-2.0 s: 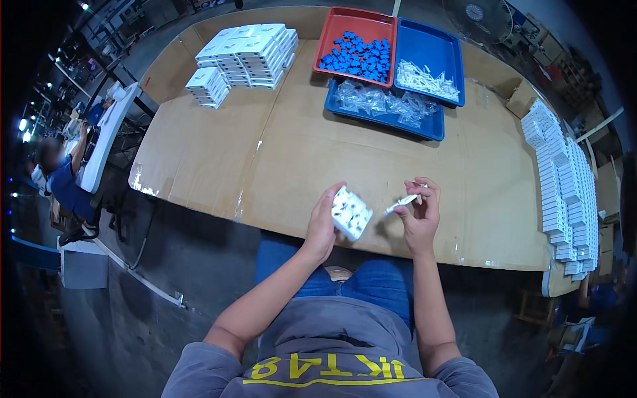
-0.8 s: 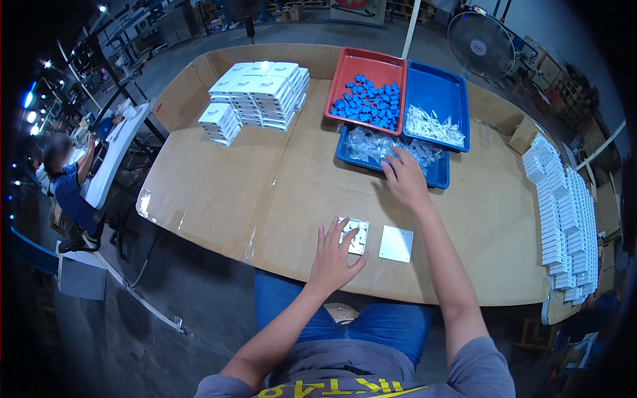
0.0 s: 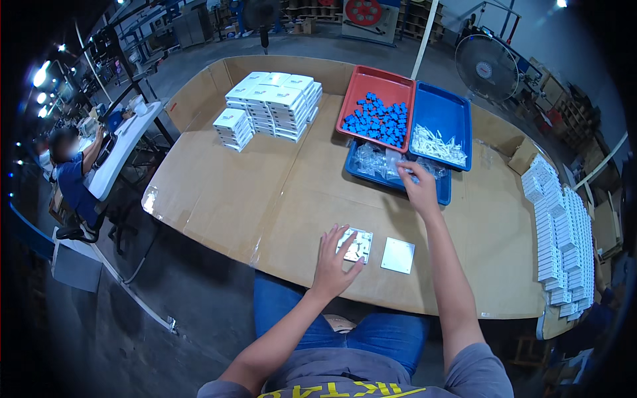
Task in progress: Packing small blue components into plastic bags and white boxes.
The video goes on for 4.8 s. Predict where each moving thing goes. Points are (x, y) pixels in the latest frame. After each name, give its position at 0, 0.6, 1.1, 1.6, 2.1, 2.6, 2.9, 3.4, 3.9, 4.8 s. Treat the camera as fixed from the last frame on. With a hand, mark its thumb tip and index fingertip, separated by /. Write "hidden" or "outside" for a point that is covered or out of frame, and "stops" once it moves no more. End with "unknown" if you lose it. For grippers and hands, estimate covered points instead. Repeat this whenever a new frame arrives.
small clear plastic bag: (394, 161) (362, 254) (356, 259) (360, 267) (361, 274) (367, 279) (366, 284) (369, 273) stops
left hand: (363, 260)/(355, 236) (356, 243)/(369, 243) (351, 246)/(357, 248) (362, 265)/(359, 261) (359, 262)/(370, 272) (366, 266)/(377, 277) (365, 271)/(375, 284) (368, 254)/(385, 268) (363, 257)/(383, 267) (366, 259)/(386, 268)
right hand: (401, 170)/(401, 168) (372, 268)/(379, 264) (360, 271)/(362, 262) (370, 271)/(368, 265) (372, 277)/(370, 272) (372, 268)/(357, 278) (367, 276)/(360, 286) (420, 221)/(412, 221) (457, 148)/(455, 143) (454, 151)/(453, 151)

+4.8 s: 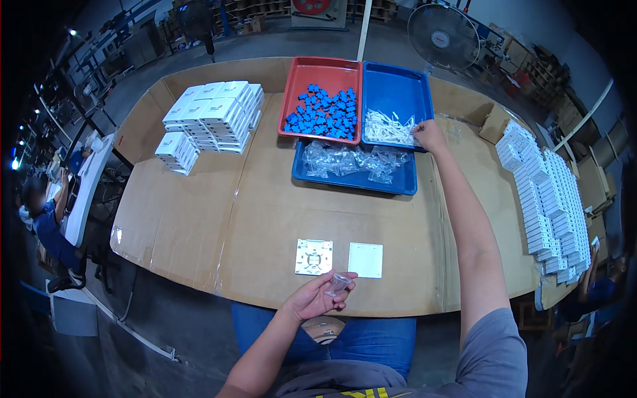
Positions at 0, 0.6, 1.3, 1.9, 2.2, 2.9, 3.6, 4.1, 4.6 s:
small white plastic stick: hidden hidden hidden (392, 197) (355, 269) hidden hidden hidden hidden
right hand: (417, 133)/(415, 133) (412, 132)/(412, 131) (421, 121)/(422, 119) (394, 205)/(394, 196) (356, 270)/(356, 264) (340, 273)/(339, 276) (342, 271)/(336, 273) (409, 143)/(409, 140) (416, 123)/(415, 122)

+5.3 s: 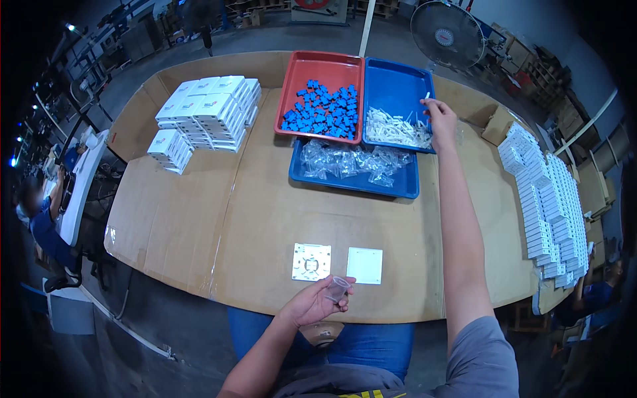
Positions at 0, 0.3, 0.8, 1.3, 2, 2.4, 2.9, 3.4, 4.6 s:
small white plastic stick: (427, 98) (404, 183) (355, 277) (342, 280) hidden hidden hidden hidden hidden
small white plastic stick: hidden hidden hidden hidden hidden hidden hidden (409, 117) (351, 276)
right hand: (425, 100)/(423, 103) (407, 190)/(404, 186) (364, 277)/(361, 268) (346, 286)/(341, 288) (356, 258)/(348, 263) (422, 129)/(421, 126) (419, 122)/(415, 118) (411, 121)/(410, 117) (358, 275)/(356, 268)

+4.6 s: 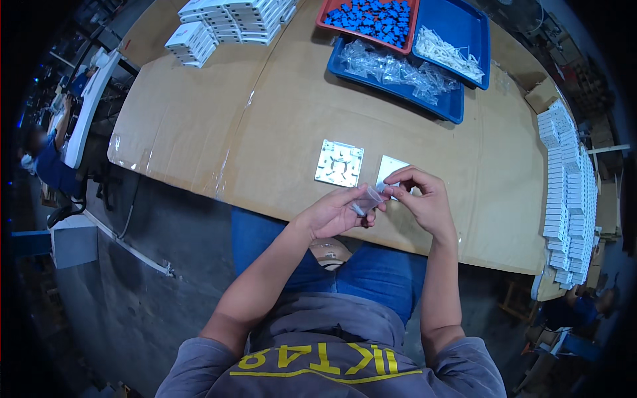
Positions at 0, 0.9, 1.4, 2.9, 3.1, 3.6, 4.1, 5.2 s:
small white plastic stick: hidden hidden hidden (428, 35) (432, 33) (479, 36) (406, 167) hidden
right hand: (390, 190)/(390, 183) (368, 195)/(360, 195) (369, 193)/(363, 194) (433, 40)/(427, 34) (438, 41)/(436, 34) (484, 37)/(478, 33) (412, 167)/(411, 161) (382, 186)/(375, 188)

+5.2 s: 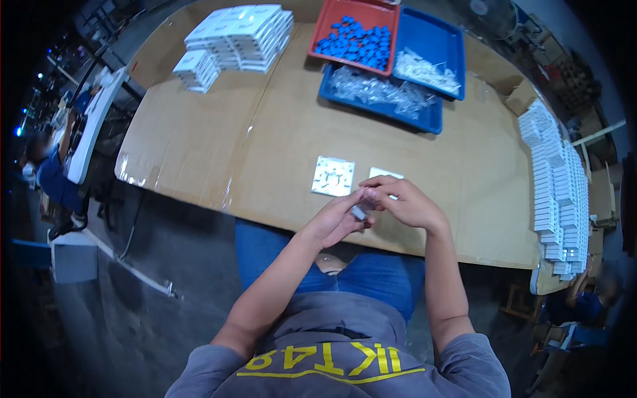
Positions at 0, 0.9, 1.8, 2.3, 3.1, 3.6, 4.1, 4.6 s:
small white plastic stick: hidden (456, 91) (451, 111) (386, 197) (377, 207) hidden hidden hidden
left hand: (359, 189)/(375, 196) (355, 195)/(377, 205) (356, 196)/(377, 202) (360, 191)/(380, 200) (372, 200)/(384, 209) (368, 207)/(377, 209) (358, 202)/(359, 196) (353, 201)/(353, 195)
right hand: (371, 193)/(366, 196) (456, 92)/(455, 88) (464, 112)/(462, 110) (401, 199)/(398, 196) (381, 214)/(376, 210) (381, 212)/(378, 205) (368, 208)/(373, 188) (370, 204)/(370, 199)

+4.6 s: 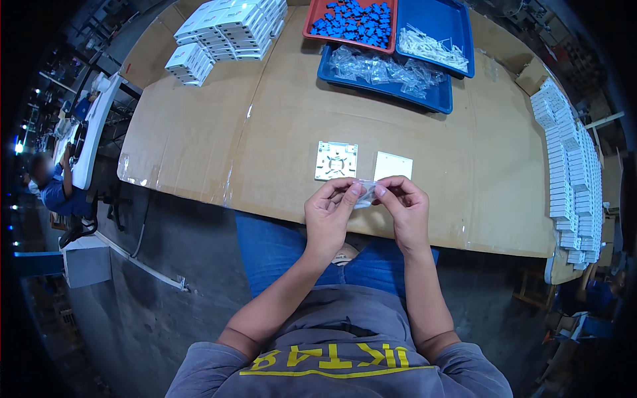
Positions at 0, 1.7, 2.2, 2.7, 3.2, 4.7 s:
right hand: (377, 191)/(376, 186) (371, 194)/(371, 188) (371, 195)/(371, 189) (369, 199)/(370, 194) (374, 196)/(371, 188) (370, 208)/(369, 197)

